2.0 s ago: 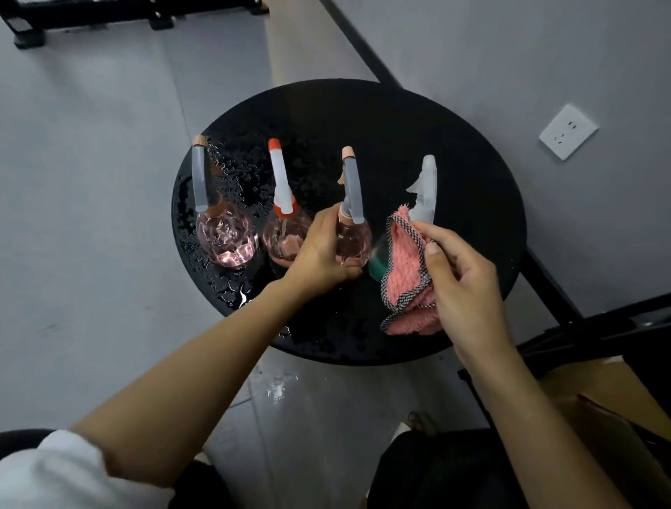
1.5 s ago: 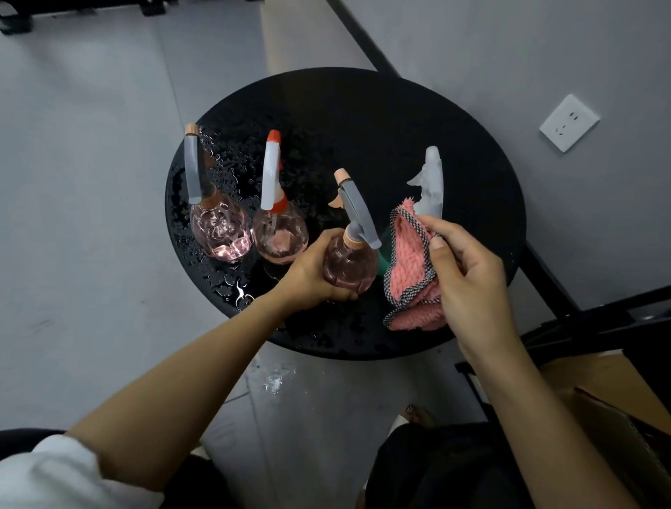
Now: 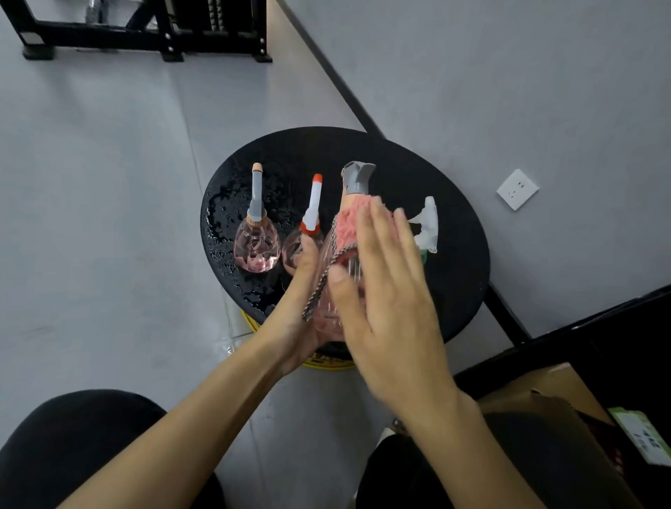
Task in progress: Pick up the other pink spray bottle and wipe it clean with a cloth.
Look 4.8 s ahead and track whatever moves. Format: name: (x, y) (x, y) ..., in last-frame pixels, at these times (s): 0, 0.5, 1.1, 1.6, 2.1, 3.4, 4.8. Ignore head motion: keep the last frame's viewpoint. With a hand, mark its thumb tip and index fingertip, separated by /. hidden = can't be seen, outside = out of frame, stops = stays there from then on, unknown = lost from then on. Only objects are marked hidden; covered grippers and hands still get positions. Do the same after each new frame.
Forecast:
left hand: (314, 236)/(378, 249) (314, 242)/(372, 248) (318, 242)/(366, 237) (344, 257)/(368, 249) (342, 261)/(367, 251) (352, 279)/(375, 272) (326, 266)/(356, 275)
right hand: (339, 262)/(366, 198) (344, 255)/(361, 197) (327, 289)/(334, 226) (334, 271)/(343, 213) (322, 286)/(346, 217) (347, 243)/(357, 187) (323, 290)/(324, 230)

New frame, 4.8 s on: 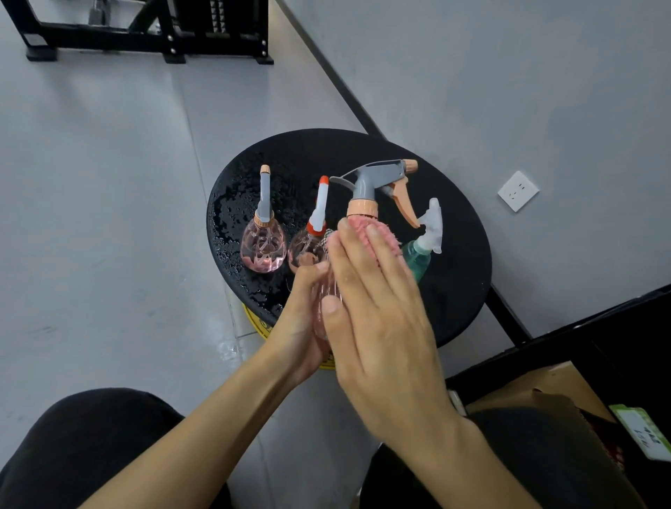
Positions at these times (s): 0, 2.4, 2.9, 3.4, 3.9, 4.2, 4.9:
pink ribbed spray bottle with gray trigger: (344, 262) hidden (357, 274) (359, 273) (360, 270) (368, 267) (371, 271)
pink cloth with checkered trim: (362, 233) hidden (357, 172) (357, 171) (357, 170) (368, 174) (377, 183)

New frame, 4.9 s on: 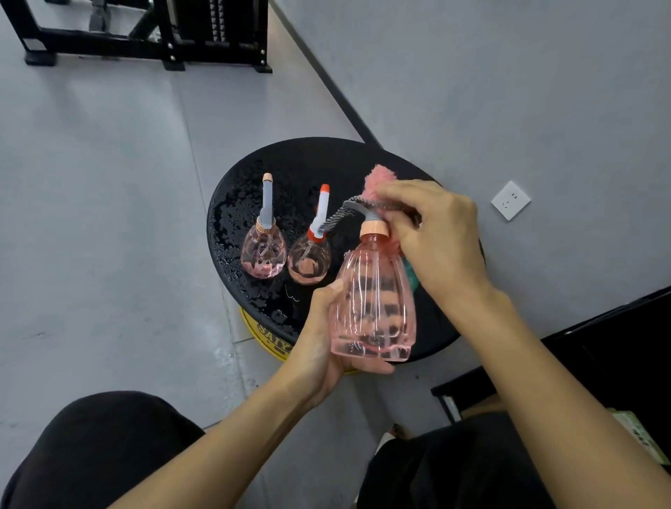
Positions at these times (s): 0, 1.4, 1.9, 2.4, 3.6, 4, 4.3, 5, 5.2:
pink ribbed spray bottle with gray trigger: (372, 278) (351, 243) (346, 265) (342, 284) (352, 294) (340, 296) (344, 234) (358, 266) (345, 291)
pink cloth with checkered trim: (379, 194) (338, 294) (336, 290) (357, 319) (352, 257) (342, 258) (332, 278) (343, 272) (335, 260)
left hand: (345, 278)/(386, 279) (326, 281)/(368, 282) unknown
right hand: (392, 211)/(375, 188) (329, 289)/(330, 235) (345, 276)/(317, 246) (387, 224)/(357, 200) (382, 210)/(365, 186) (329, 259)/(337, 206) (326, 304)/(337, 238) (334, 274)/(357, 219) (350, 257)/(349, 208)

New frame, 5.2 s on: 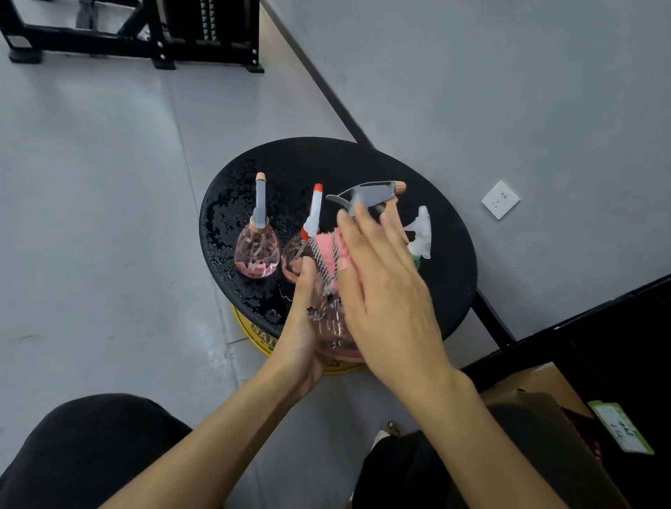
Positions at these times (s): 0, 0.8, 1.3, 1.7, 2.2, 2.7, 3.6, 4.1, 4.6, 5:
pink ribbed spray bottle with gray trigger: (340, 289) (354, 293) (366, 283) (363, 280) (370, 287) (368, 289) (376, 295) (381, 299) (373, 295) (342, 285)
pink cloth with checkered trim: (329, 257) (362, 268) (361, 206) (369, 200) (370, 205) (368, 208) (357, 215) (378, 197) (350, 230) (336, 251)
left hand: (308, 258)/(362, 257) (317, 267)/(376, 270) (363, 301)/(386, 275) (366, 319)/(388, 280) (377, 322)/(389, 292) (373, 325)/(388, 293) (386, 332)/(390, 294) (391, 342)/(391, 295) (385, 329)/(388, 289) (353, 316)/(370, 295)
right hand: (344, 254)/(342, 206) (360, 258)/(358, 229) (373, 199)/(367, 172) (388, 201)/(377, 168) (389, 201)/(374, 170) (388, 205)/(373, 176) (371, 194)/(360, 166) (394, 182)/(383, 157) (360, 218)/(340, 188) (347, 275)/(340, 225)

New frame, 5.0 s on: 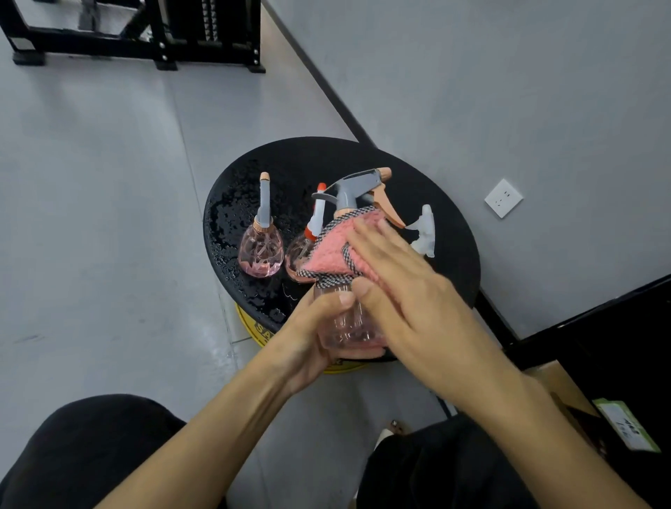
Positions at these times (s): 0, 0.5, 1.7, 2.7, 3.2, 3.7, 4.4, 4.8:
pink ribbed spray bottle with gray trigger: (348, 283) (350, 290) (350, 281) (344, 271) (359, 264) (363, 265) (362, 270) (353, 275)
pink cloth with checkered trim: (342, 250) (352, 257) (352, 252) (354, 244) (356, 223) (364, 224) (364, 222) (356, 245)
left hand: (360, 313)/(376, 293) (362, 321)/(365, 307) (369, 321)/(372, 281) (367, 301)/(365, 279) (355, 301)/(376, 286) (372, 306)/(371, 275) (370, 308)/(381, 279) (367, 300)/(372, 276)
right hand: (354, 274)/(345, 224) (367, 293)/(362, 233) (373, 274)/(364, 226) (366, 272)/(367, 218) (376, 233)/(369, 196) (382, 235)/(380, 199) (383, 234)/(380, 198) (376, 259)/(376, 212)

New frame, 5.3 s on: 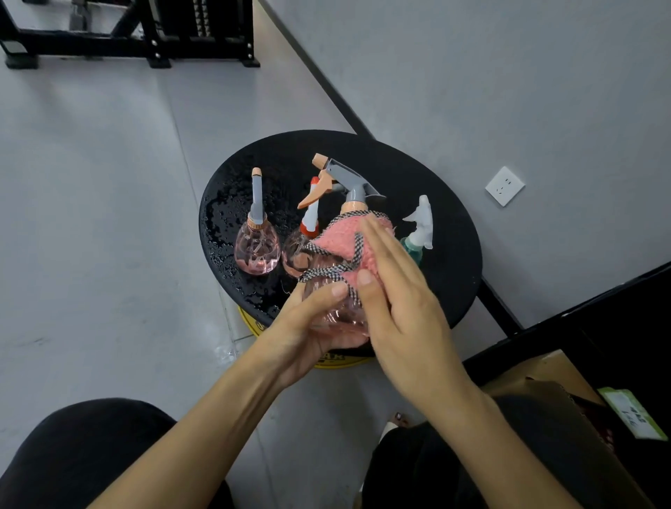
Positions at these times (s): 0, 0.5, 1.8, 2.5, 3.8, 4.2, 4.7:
pink ribbed spray bottle with gray trigger: (340, 275) (339, 273) (348, 284) (369, 279) (360, 269) (367, 253) (361, 249)
pink cloth with checkered trim: (348, 245) (348, 248) (348, 251) (372, 232) (414, 268) (432, 266) (436, 264)
left hand: (356, 299)/(368, 279) (358, 290)/(368, 271) (357, 316)/(382, 297) (379, 313)/(389, 285) (379, 302)/(357, 262) (378, 285)/(361, 245) (365, 272)/(360, 230)
right hand: (360, 268)/(361, 214) (363, 278)/(367, 222) (360, 265)/(351, 216) (393, 241)/(386, 199) (422, 252)/(408, 239) (439, 248)/(428, 234) (444, 247)/(434, 231)

